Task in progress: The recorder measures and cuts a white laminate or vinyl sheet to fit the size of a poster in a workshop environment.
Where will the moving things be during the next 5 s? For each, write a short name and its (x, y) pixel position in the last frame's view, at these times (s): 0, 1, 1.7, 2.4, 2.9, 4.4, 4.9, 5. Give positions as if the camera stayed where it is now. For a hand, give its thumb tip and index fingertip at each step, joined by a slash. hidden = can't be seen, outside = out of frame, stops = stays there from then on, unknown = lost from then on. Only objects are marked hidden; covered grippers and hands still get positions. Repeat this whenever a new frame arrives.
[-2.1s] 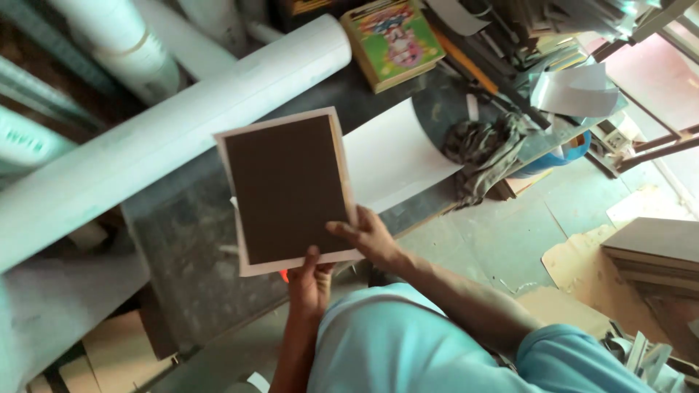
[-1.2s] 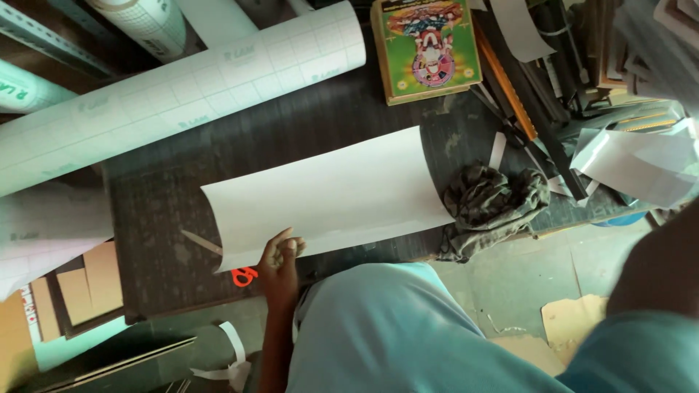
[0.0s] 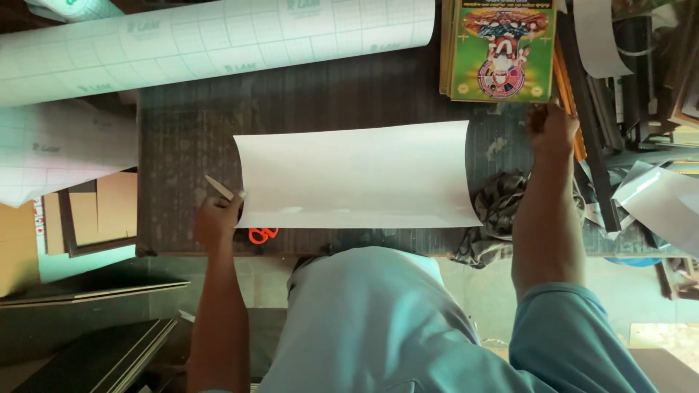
green poster board with dark back: (502, 46) (342, 147) (291, 185) (308, 182) (304, 154) (271, 180) (260, 182) (260, 182)
white laminate sheet: (355, 178) (355, 178) (355, 178) (355, 178) (371, 158) stops
orange-handled scissors: (247, 217) (227, 228) (223, 233) (400, 198) (374, 188) (371, 176) (384, 178) (389, 188)
left hand: (242, 195)/(226, 205) (230, 215)/(214, 217) (223, 211)/(217, 216) (275, 226)/(264, 199) (280, 201)/(276, 179) (277, 206)/(272, 187) stops
right hand: (554, 99)/(551, 104) (419, 172)/(399, 167) (285, 243)/(280, 217) (392, 201)/(385, 194) (374, 187)/(365, 179) (368, 170)/(360, 179) (377, 173)/(374, 179) (380, 182)/(379, 190)

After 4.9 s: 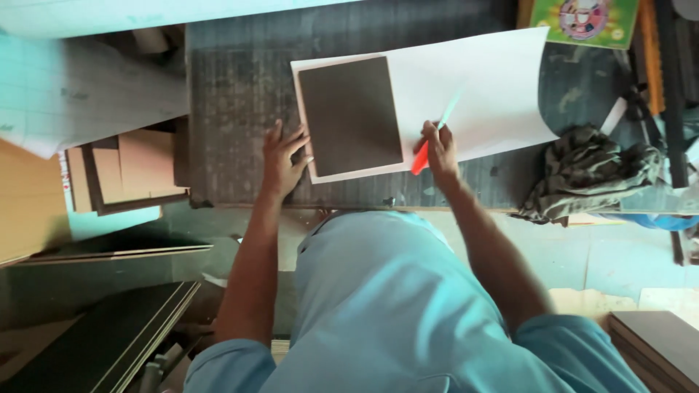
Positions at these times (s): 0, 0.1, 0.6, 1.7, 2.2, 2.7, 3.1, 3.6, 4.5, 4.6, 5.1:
green poster board with dark back: (351, 116) (351, 116) (351, 116) (351, 116) (351, 116) (280, 108) (279, 114) (271, 114) (271, 110) stops
white laminate sheet: (424, 104) (424, 105) (407, 94) (392, 105) (392, 105) (398, 108) (401, 114) stops
orange-handled scissors: (435, 133) (438, 145) (428, 197) (378, 198) (377, 203) (382, 211) (378, 193) (378, 188) (374, 176) (375, 173) (372, 151)
left hand: (311, 157)/(309, 137) (310, 157)/(308, 138) (337, 187)/(334, 171) (333, 169)/(340, 168) (336, 173)/(343, 172) (339, 171)/(345, 174) (343, 172)/(347, 176) (339, 173)/(346, 176) (342, 159)/(342, 175) (342, 159)/(341, 174) (337, 164)/(336, 174)
right hand: (426, 127)/(420, 135) (428, 138)/(424, 147) (438, 225)/(414, 219) (377, 222)/(371, 220) (377, 225)/(371, 226) (384, 236)/(380, 236) (378, 218)/(369, 216) (376, 214)/(372, 215) (374, 196)/(368, 198) (377, 191)/(369, 194) (368, 172)/(363, 171)

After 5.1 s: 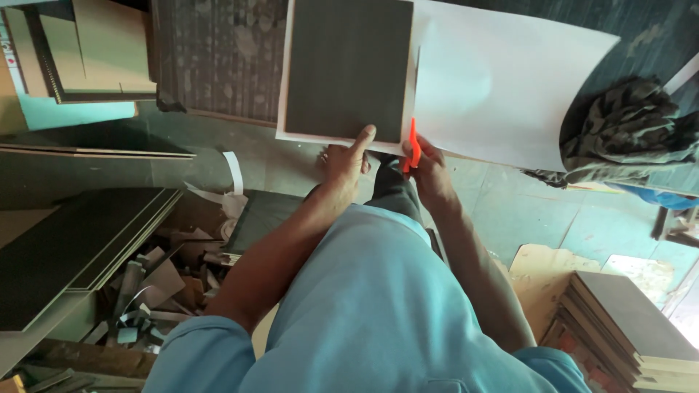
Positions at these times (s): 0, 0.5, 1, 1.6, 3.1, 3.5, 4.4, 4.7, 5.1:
green poster board with dark back: (347, 68) (346, 77) (339, 91) (329, 94) hidden hidden hidden hidden hidden
green poster board with dark back: outside outside outside outside outside outside outside (661, 79) (471, 92)
white laminate sheet: (464, 83) (475, 95) (496, 106) (496, 106) (496, 106) (496, 106) (496, 106) (465, 115) (482, 93)
orange-handled scissors: (414, 120) (411, 112) (409, 100) (418, 134) (358, 118) (352, 126) (376, 77) stops
left hand: (372, 130)/(367, 140) (367, 137)/(362, 144) (361, 149)/(355, 152) (336, 143)/(336, 150) (431, 108)/(426, 96) (347, 124)/(343, 103) (374, 122)/(384, 94) (406, 147)/(415, 95) (394, 117)/(397, 82)
right hand: (407, 144)/(400, 142) (406, 133)/(398, 136) (403, 119)/(395, 127) (416, 162)/(427, 159) outside outside outside (650, 144)/(681, 126) (446, 137)/(441, 111)

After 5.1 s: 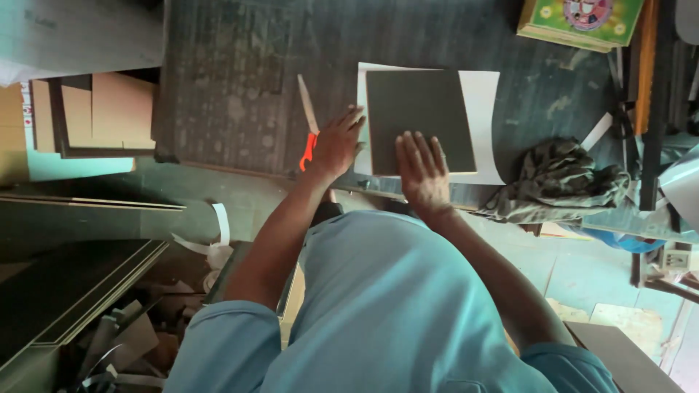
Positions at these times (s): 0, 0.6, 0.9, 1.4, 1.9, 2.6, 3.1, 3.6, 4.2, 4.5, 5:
orange-handled scissors: (311, 131) (311, 131) (311, 131) (311, 131) (311, 131) (344, 110) (349, 115) (491, 154) (470, 204) (469, 207) (460, 176)
crumpled camouflage rag: (559, 181) (559, 181) (559, 181) (559, 181) (559, 181) (635, 167) (602, 130) stops
left hand: (363, 146)/(363, 116) (358, 153)/(362, 118) (357, 155)/(362, 117) (355, 156)/(359, 118) (357, 156)/(360, 118) (323, 135)/(308, 112) (317, 141)/(306, 128) (383, 156)/(395, 137) (414, 176)/(420, 159) (418, 182)/(426, 164) (424, 182)/(428, 154)
right hand: (407, 161)/(400, 138) (440, 154)/(456, 130) (447, 160)/(456, 134) (446, 158)/(454, 133) (448, 156)/(455, 131) (549, 180)/(568, 164) (554, 174)/(564, 157) (420, 191)/(412, 181) (445, 240)/(442, 233) (450, 241)/(444, 235) (435, 215)/(430, 209)

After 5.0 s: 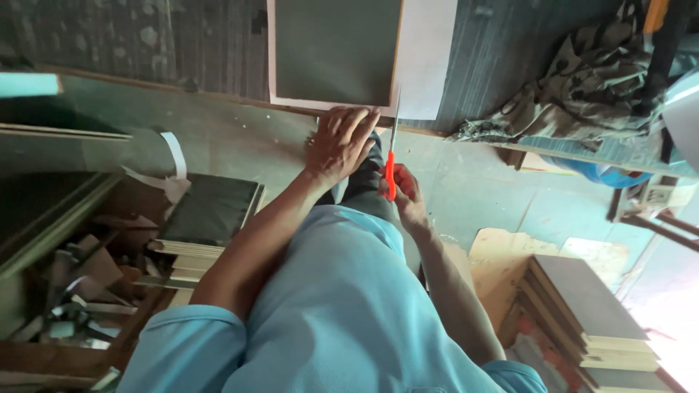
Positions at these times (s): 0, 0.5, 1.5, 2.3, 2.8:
green poster board with dark back: (336, 48) (317, 65) (317, 53) (315, 38) (315, 51)
white laminate sheet: (371, 56) (356, 69) (362, 64) (363, 47) (357, 58)
orange-handled scissors: (392, 151) (387, 153) (388, 133) stops
left hand: (373, 144)/(376, 111) (376, 139)/(382, 114) (363, 136)/(379, 120) (320, 106)/(327, 117) (321, 120)/(326, 123)
right hand: (385, 182)/(381, 174) (382, 185)/(376, 183) (383, 165)/(378, 164) (386, 159)/(381, 161) (386, 158)/(379, 159)

